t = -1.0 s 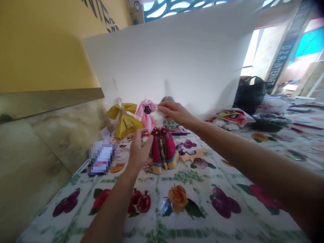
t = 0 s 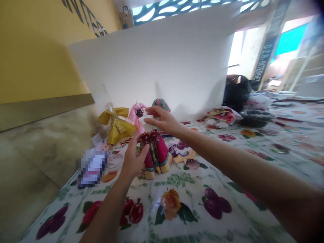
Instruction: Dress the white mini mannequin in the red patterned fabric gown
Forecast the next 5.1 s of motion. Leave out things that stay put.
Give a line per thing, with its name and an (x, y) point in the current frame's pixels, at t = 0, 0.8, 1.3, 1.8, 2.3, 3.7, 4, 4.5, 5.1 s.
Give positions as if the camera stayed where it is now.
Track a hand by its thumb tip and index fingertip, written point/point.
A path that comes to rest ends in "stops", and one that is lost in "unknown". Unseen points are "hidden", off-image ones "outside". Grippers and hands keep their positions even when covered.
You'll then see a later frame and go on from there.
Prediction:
white mini mannequin with red patterned skirt: (153, 144) (157, 147) (168, 158) (171, 161) (172, 163) (167, 174) (164, 172) (149, 145) (149, 141)
left hand: (147, 145)/(144, 135) (144, 142)/(142, 135) (147, 148)/(149, 137) (163, 163)/(167, 144) (167, 167)/(169, 146) (156, 151)/(159, 153) (152, 147)/(157, 145) (133, 139)/(136, 134) (132, 138)/(136, 135)
right hand: (143, 120)/(145, 113) (152, 111)/(153, 112) (160, 101)/(158, 105) (160, 103)/(158, 109) (161, 106)/(158, 113) (153, 126)/(153, 131) (149, 124)/(145, 131) (132, 107)/(130, 112) (134, 108)/(135, 113)

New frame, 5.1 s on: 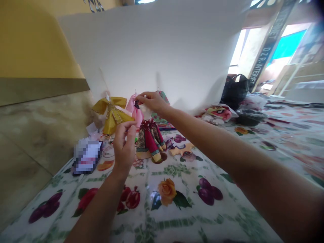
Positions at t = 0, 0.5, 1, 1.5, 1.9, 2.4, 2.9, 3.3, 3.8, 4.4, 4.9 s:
white mini mannequin with red patterned skirt: (149, 132) (148, 131) (145, 134) (144, 132) (144, 130) (147, 130) (144, 126) (146, 124) (145, 128) (148, 127) (148, 127)
small yellow doll top: (181, 148) (181, 148) (181, 148) (181, 148) (181, 148) (181, 148) (181, 148) (181, 148) (181, 148) (181, 148) (192, 145)
left hand: (134, 127)/(137, 124) (140, 135)/(137, 128) (141, 151)/(141, 149) (141, 143)/(141, 132) (145, 135)/(139, 126) (143, 101)/(137, 96) (146, 93)/(143, 97) (149, 94)/(146, 97) (143, 101)/(136, 96) (168, 140)/(169, 128) (185, 150)/(181, 139)
right hand: (135, 97)/(136, 101) (147, 100)/(147, 103) (160, 140)/(160, 138) (179, 133)/(173, 131) (185, 143)/(182, 144) (186, 140)/(185, 141) (186, 139)/(185, 140) (188, 138)/(186, 140) (188, 140)/(187, 140) (196, 146)/(196, 145) (197, 140)/(199, 140)

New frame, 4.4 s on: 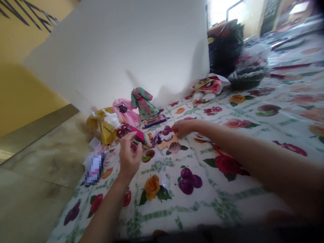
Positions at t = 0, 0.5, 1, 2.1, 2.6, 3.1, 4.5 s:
small yellow doll top: (168, 142) (171, 139) (168, 146) (167, 152) (170, 146) stops
red and white patterned trim strip: hidden hidden (157, 139) (157, 139) (157, 139) (157, 140) (163, 128)
left hand: (140, 144)/(137, 132) (166, 145)/(162, 134) (163, 149)/(163, 144) (160, 152)/(161, 148) (159, 150)/(159, 150) (163, 148)/(162, 145) (160, 151)/(160, 145)
right hand: (180, 136)/(178, 135) (175, 132)/(175, 132) (172, 135)/(170, 134) (175, 141)/(172, 141) (175, 128)/(167, 131) (167, 138)/(159, 137) (167, 114)/(167, 115)

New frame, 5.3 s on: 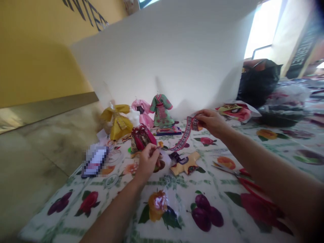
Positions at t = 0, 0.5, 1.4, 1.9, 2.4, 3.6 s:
red and white patterned trim strip: (183, 140) (182, 136) (165, 148) (166, 151) (174, 150) (170, 158)
dark purple patterned sash: (175, 157) (175, 157) (175, 157) (176, 149) (189, 142) (170, 164)
left hand: (160, 148)/(158, 151) (152, 144)/(150, 146) (157, 148)/(154, 146) (157, 148)/(156, 145) (155, 150)/(155, 145) (166, 150)/(169, 152)
right hand: (195, 118)/(195, 116) (205, 110)/(207, 105) (179, 150)/(174, 150) (183, 148)/(179, 148) (192, 134)/(187, 135) (179, 153)/(169, 151)

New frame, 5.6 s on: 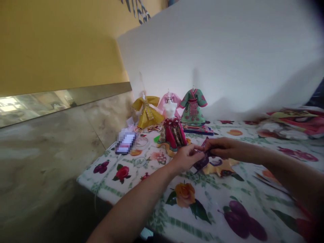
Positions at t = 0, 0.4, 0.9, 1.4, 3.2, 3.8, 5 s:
red and white patterned trim strip: (204, 148) (201, 148) (201, 143) (202, 139) (209, 149) stops
dark purple patterned sash: (201, 162) (197, 160) (196, 154) (205, 154) (204, 140) (206, 141) (208, 141)
left hand: (206, 154)/(206, 151) (199, 152)/(201, 150) (205, 156)/(199, 144) (205, 159)/(207, 154) unknown

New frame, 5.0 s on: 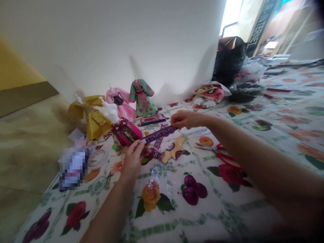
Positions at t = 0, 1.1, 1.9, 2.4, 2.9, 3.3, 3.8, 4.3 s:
dark purple patterned sash: (158, 134) (160, 134) (158, 133) (157, 132) (148, 122) (144, 123) (124, 127) (123, 131)
left hand: (147, 141)/(145, 143) (147, 142)/(145, 144) (145, 140)/(143, 144) (143, 140)/(142, 144) (131, 133)/(131, 138) (119, 135)/(121, 138) (99, 138)/(101, 139) (99, 141)/(101, 141)
right hand: (174, 127)/(176, 128) (176, 127)/(176, 129) (175, 127)/(175, 126) (174, 126)/(174, 125) (166, 118)/(167, 119) (163, 114)/(164, 115) (143, 120)/(146, 120) (144, 125)/(147, 127)

